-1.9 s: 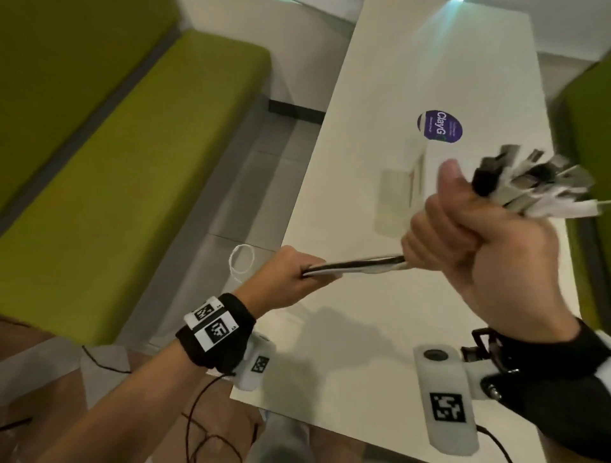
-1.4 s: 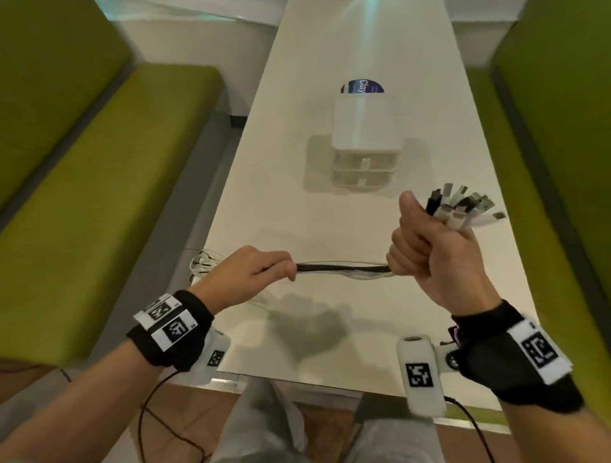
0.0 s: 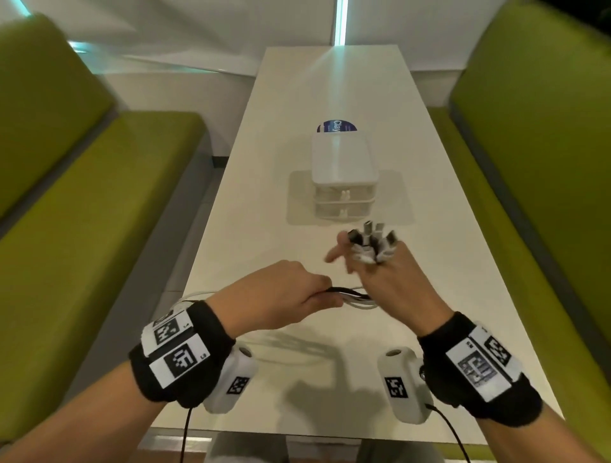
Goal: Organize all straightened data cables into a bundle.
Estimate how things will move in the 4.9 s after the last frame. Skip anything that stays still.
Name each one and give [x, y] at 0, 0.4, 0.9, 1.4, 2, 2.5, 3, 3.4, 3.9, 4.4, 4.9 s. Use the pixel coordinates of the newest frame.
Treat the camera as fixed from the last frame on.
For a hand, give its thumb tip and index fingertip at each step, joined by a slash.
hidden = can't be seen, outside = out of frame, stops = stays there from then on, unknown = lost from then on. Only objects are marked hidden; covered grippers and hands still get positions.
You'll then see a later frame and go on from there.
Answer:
bundle of black and white data cables: [368, 260] [348, 271] [347, 303] [349, 296] [361, 279] [355, 262] [365, 253] [355, 265] [374, 269] [345, 283] [336, 295]
left hand: [343, 295]/[318, 302] [341, 290]/[315, 294] [318, 314]/[309, 328] [321, 293]/[311, 298] [305, 271]/[281, 310] [324, 254]/[351, 278] [341, 283]/[346, 255] [328, 295]/[303, 284] [320, 330]/[278, 337] [326, 328]/[296, 325] [327, 300]/[303, 305]
right hand: [338, 242]/[333, 264] [314, 274]/[332, 306] [311, 307]/[330, 339] [307, 297]/[336, 335] [323, 275]/[317, 284] [319, 234]/[333, 267] [320, 236]/[333, 259] [343, 230]/[324, 249] [355, 225]/[362, 259] [305, 271]/[339, 291] [288, 319]/[301, 307]

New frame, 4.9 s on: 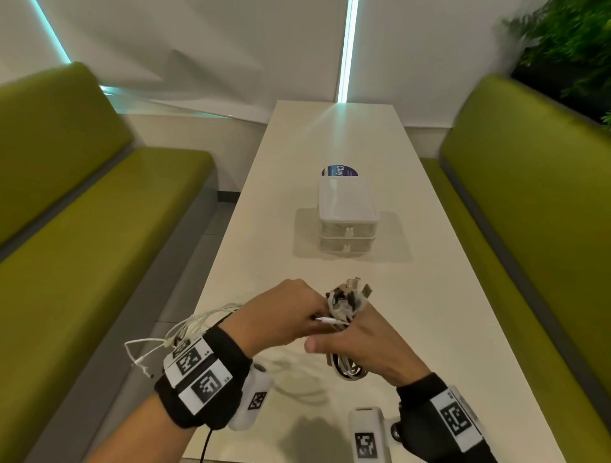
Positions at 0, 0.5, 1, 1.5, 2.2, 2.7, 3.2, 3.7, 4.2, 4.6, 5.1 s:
bundle of black and white data cables: [345, 320] [344, 328] [353, 316] [349, 308] [353, 274] [350, 282] [358, 290] [360, 290] [338, 311] [321, 332] [331, 320]
left hand: [336, 325]/[313, 330] [332, 338]/[307, 344] [327, 315]/[306, 326] [311, 290]/[327, 309] [348, 271]/[343, 303] [320, 259]/[319, 235] [323, 341]/[331, 346] [311, 339]/[315, 353] [300, 354]/[274, 363] [306, 341]/[289, 345] [318, 337]/[303, 338]
right hand: [302, 340]/[313, 330] [320, 339]/[322, 349] [327, 319]/[335, 333] [318, 299]/[313, 305] [319, 262]/[325, 278] [327, 264]/[331, 272] [340, 261]/[345, 277] [346, 254]/[351, 283] [313, 316]/[319, 316] [287, 371]/[311, 328] [316, 340]/[318, 324]

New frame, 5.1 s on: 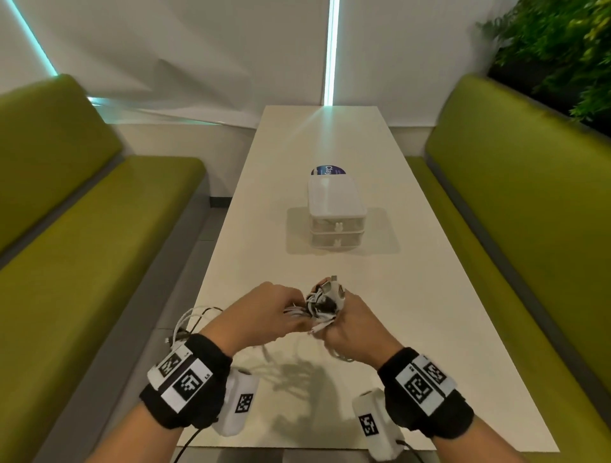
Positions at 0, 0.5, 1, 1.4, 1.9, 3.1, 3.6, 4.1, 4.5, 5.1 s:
bundle of black and white data cables: [324, 305] [348, 290] [352, 291] [348, 285] [343, 278] [354, 280] [362, 277] [362, 283] [360, 281] [366, 278]
left hand: [312, 323]/[298, 324] [311, 311]/[285, 326] [319, 292]/[300, 318] [333, 293]/[325, 298] [354, 323]/[326, 301] [336, 321]/[322, 331] [296, 287]/[305, 293] [313, 282]/[318, 306] [310, 281]/[324, 289] [260, 286]/[265, 244]
right hand: [309, 322]/[311, 309] [336, 307]/[339, 302] [337, 302]/[344, 299] [326, 283]/[334, 294] [311, 275]/[327, 290] [331, 264]/[340, 266] [336, 264]/[351, 272] [341, 278]/[352, 285] [339, 280]/[348, 287] [345, 272]/[355, 278]

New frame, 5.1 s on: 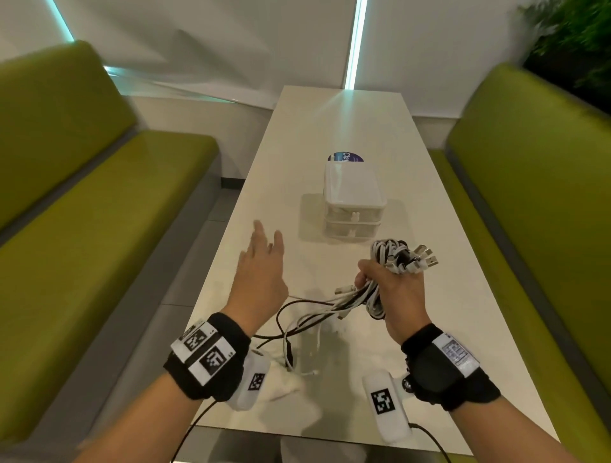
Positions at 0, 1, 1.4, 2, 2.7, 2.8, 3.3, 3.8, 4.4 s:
bundle of black and white data cables: [385, 272] [395, 263] [400, 269] [398, 264] [385, 268] [372, 275] [351, 289] [354, 297] [363, 302]
left hand: [272, 272]/[279, 229] [285, 283]/[252, 294] [273, 333]/[283, 283] [353, 307]/[355, 271] [336, 317]/[306, 315] [326, 320]/[294, 316] [331, 305]/[320, 310] [331, 291]/[323, 304] [348, 291]/[330, 303]
right hand: [362, 264]/[373, 271] [373, 254]/[388, 259] [377, 263]/[393, 265] [374, 259]/[390, 261] [356, 259]/[368, 267] [346, 274]/[365, 277] [323, 289]/[343, 300] [324, 292]/[340, 291] [331, 311]/[328, 250]

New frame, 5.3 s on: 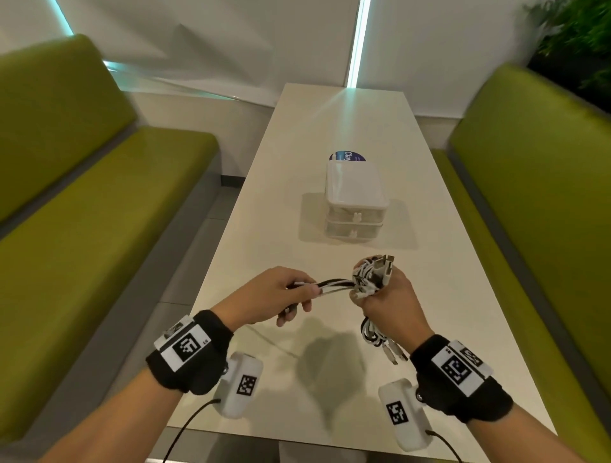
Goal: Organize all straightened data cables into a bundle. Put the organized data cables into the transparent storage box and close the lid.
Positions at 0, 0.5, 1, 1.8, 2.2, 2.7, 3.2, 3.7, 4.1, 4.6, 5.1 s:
bundle of black and white data cables: [370, 291] [357, 285] [360, 287] [363, 288] [363, 293] [358, 293] [358, 286] [381, 262] [383, 236] [377, 245] [376, 320]
transparent storage box with white top: [356, 199] [356, 199] [356, 199] [356, 199] [356, 199] [356, 199] [356, 199] [356, 199] [356, 199] [357, 197] [352, 253]
left hand: [316, 286]/[321, 294] [333, 277]/[347, 261] [350, 298]/[365, 280] [309, 287]/[320, 289] [284, 319]/[284, 317] [327, 261]/[326, 261] [343, 270]/[352, 255] [369, 244]/[381, 243] [372, 218]/[369, 224] [342, 200]/[327, 202] [334, 261]/[319, 259]
right hand: [356, 294]/[357, 285] [334, 265]/[352, 268] [337, 268]/[357, 251] [339, 295]/[346, 252] [338, 294]/[346, 257] [331, 286]/[347, 254] [341, 282]/[356, 250] [360, 257]/[372, 228] [371, 234]/[373, 218] [365, 245]/[366, 232] [362, 322]/[363, 287]

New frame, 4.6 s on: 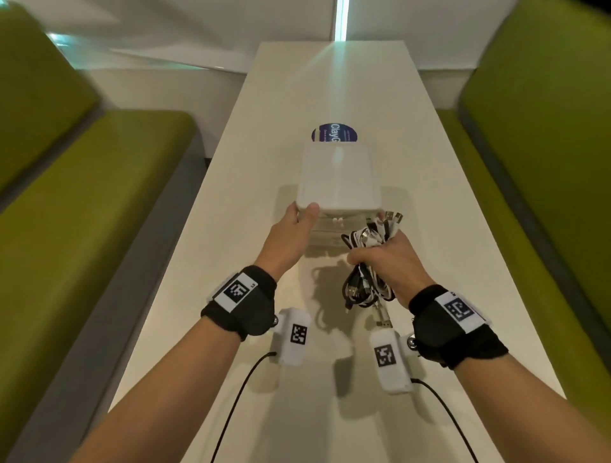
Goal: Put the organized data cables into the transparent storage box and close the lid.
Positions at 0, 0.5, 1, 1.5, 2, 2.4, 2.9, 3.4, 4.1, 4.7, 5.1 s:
bundle of black and white data cables: [367, 260] [363, 379] [374, 386] [384, 376] [382, 377] [384, 378] [387, 375] [357, 392] [308, 376] [305, 371] [317, 395]
transparent storage box with white top: [339, 191] [329, 278] [322, 286] stops
clear plastic drawer: [332, 240] [332, 240] [327, 335] [324, 330] [324, 331] [319, 354] [327, 382] [310, 406] stops
left hand: [316, 200]/[301, 200] [301, 299]/[287, 285] [316, 363]/[327, 343] [317, 387]/[325, 375] [316, 394]/[324, 384] [319, 403]/[329, 393] [301, 414]/[319, 407] [296, 394]/[311, 385] [290, 403]/[293, 393] [289, 404]/[285, 416] [318, 347]/[289, 384]
right hand: [350, 260]/[352, 241] [342, 388]/[346, 327] [355, 399]/[344, 295] [370, 400]/[339, 310] [367, 397]/[340, 300] [370, 406]/[349, 333] [373, 392]/[345, 298] [335, 391]/[334, 327] [301, 380]/[306, 350] [310, 370]/[315, 358] [308, 379]/[303, 389]

